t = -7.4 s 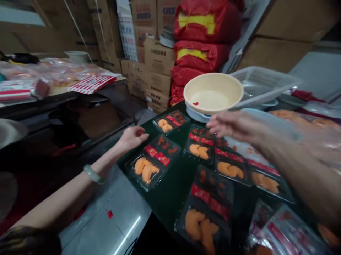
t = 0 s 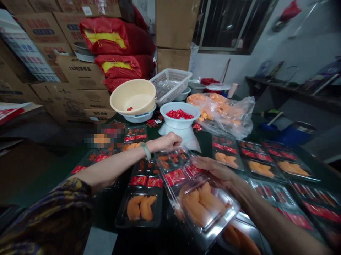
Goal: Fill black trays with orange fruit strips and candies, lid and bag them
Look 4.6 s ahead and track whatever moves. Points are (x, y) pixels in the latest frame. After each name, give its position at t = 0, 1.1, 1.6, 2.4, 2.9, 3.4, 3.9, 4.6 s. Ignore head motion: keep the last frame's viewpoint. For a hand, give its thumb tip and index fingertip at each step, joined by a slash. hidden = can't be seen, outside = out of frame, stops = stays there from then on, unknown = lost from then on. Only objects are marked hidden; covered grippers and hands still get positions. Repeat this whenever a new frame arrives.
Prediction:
black tray of orange fruit strips and candies: (195, 193) outside outside outside outside outside outside outside
clear plastic bag: hidden (196, 207) (204, 202) (217, 218) (212, 217) (206, 212) (201, 214) (192, 233)
left hand: (178, 147)/(174, 148) (177, 217)/(182, 214) (182, 203)/(180, 205) (213, 232)/(212, 232) (194, 231)/(202, 221) (179, 217)/(186, 212) outside outside
right hand: (191, 163)/(192, 163) (226, 254)/(211, 201) outside/(225, 221) outside/(243, 218) outside/(226, 218) outside/(230, 225) outside/(229, 229) outside

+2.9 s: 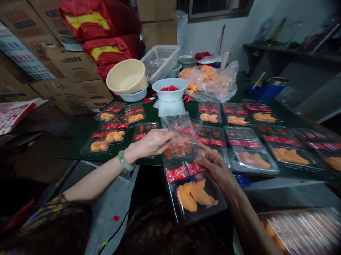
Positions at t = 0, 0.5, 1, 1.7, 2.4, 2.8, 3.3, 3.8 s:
black tray of orange fruit strips and candies: (191, 180) (188, 180) (183, 172) (176, 187) (190, 149) (190, 138) (202, 138) (220, 141)
clear plastic bag: (182, 135) (181, 136) (178, 137) (175, 144) (187, 140) (195, 135) (205, 137) (223, 139)
left hand: (171, 142)/(177, 139) (163, 139)/(168, 138) (160, 158)/(166, 157) (162, 158)/(162, 158) (172, 150)/(177, 149) (181, 149)/(184, 157) (187, 144)/(183, 135) (189, 132)/(188, 130)
right hand: (198, 157)/(197, 142) (197, 158)/(198, 144) (194, 156)/(198, 147) (190, 174)/(194, 158) (194, 173)/(214, 144) (192, 156)/(196, 151) (208, 152)/(215, 150) (222, 152)/(228, 153)

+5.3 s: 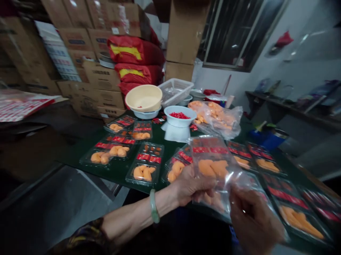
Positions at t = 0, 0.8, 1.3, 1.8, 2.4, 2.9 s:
black tray of orange fruit strips and candies: (211, 160) (73, 125) (80, 153) (83, 149) stops
clear plastic bag: (213, 169) (75, 129) (77, 156) (79, 151) stops
black tray of orange fruit strips and candies: (122, 145) (122, 145) (122, 145) (122, 145) (163, 129) (210, 151)
left hand: (217, 180)/(214, 180) (72, 150)/(72, 148) (42, 145)/(47, 149) (101, 152)/(108, 141) (146, 128)/(148, 128) (174, 139)/(174, 141)
right hand: (235, 191)/(233, 193) (143, 146)/(146, 142) (128, 140)/(137, 137) (128, 143)/(132, 141) (169, 127)/(172, 122) (214, 144)/(216, 140)

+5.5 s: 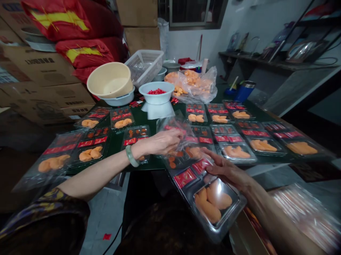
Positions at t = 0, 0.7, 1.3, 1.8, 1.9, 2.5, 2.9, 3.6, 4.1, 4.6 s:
black tray of orange fruit strips and candies: (202, 184) (202, 188) (201, 183) (200, 183) (200, 183) (197, 174) (192, 145) (130, 143) stops
clear plastic bag: (176, 135) (177, 133) (179, 134) (180, 134) (181, 135) (182, 134) (127, 120) (18, 162) (114, 142) (114, 130)
left hand: (180, 144)/(180, 147) (181, 143)/(181, 148) (182, 144)/(182, 149) (177, 146)/(180, 147) (174, 142)/(175, 142) (167, 135)/(167, 138) (113, 117)/(119, 107) (58, 160)/(45, 178) (123, 153)/(132, 148) (132, 149)/(128, 142)
right hand: (206, 169)/(200, 149) (205, 171)/(195, 153) (206, 167)/(199, 148) (204, 167)/(197, 150) (204, 167)/(197, 150) (203, 162)/(201, 144) (197, 137)/(197, 127) (133, 129)/(142, 121) (135, 134)/(139, 128) (120, 137)/(123, 133)

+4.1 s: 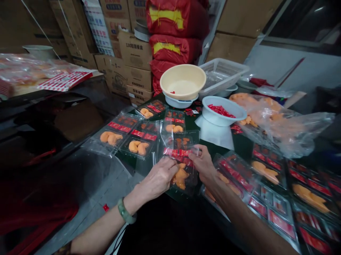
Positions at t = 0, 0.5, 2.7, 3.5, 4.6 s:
clear plastic bag: (166, 150) (174, 140) (154, 143) (159, 143) (158, 142)
left hand: (172, 171)/(182, 171) (181, 172)/(181, 161) (158, 158)/(162, 154) (161, 153)/(164, 152) (161, 153)/(165, 152)
right hand: (189, 153)/(195, 148) (178, 152)/(183, 149) (184, 85)/(181, 90) (215, 149)/(215, 147) (213, 149)/(213, 149)

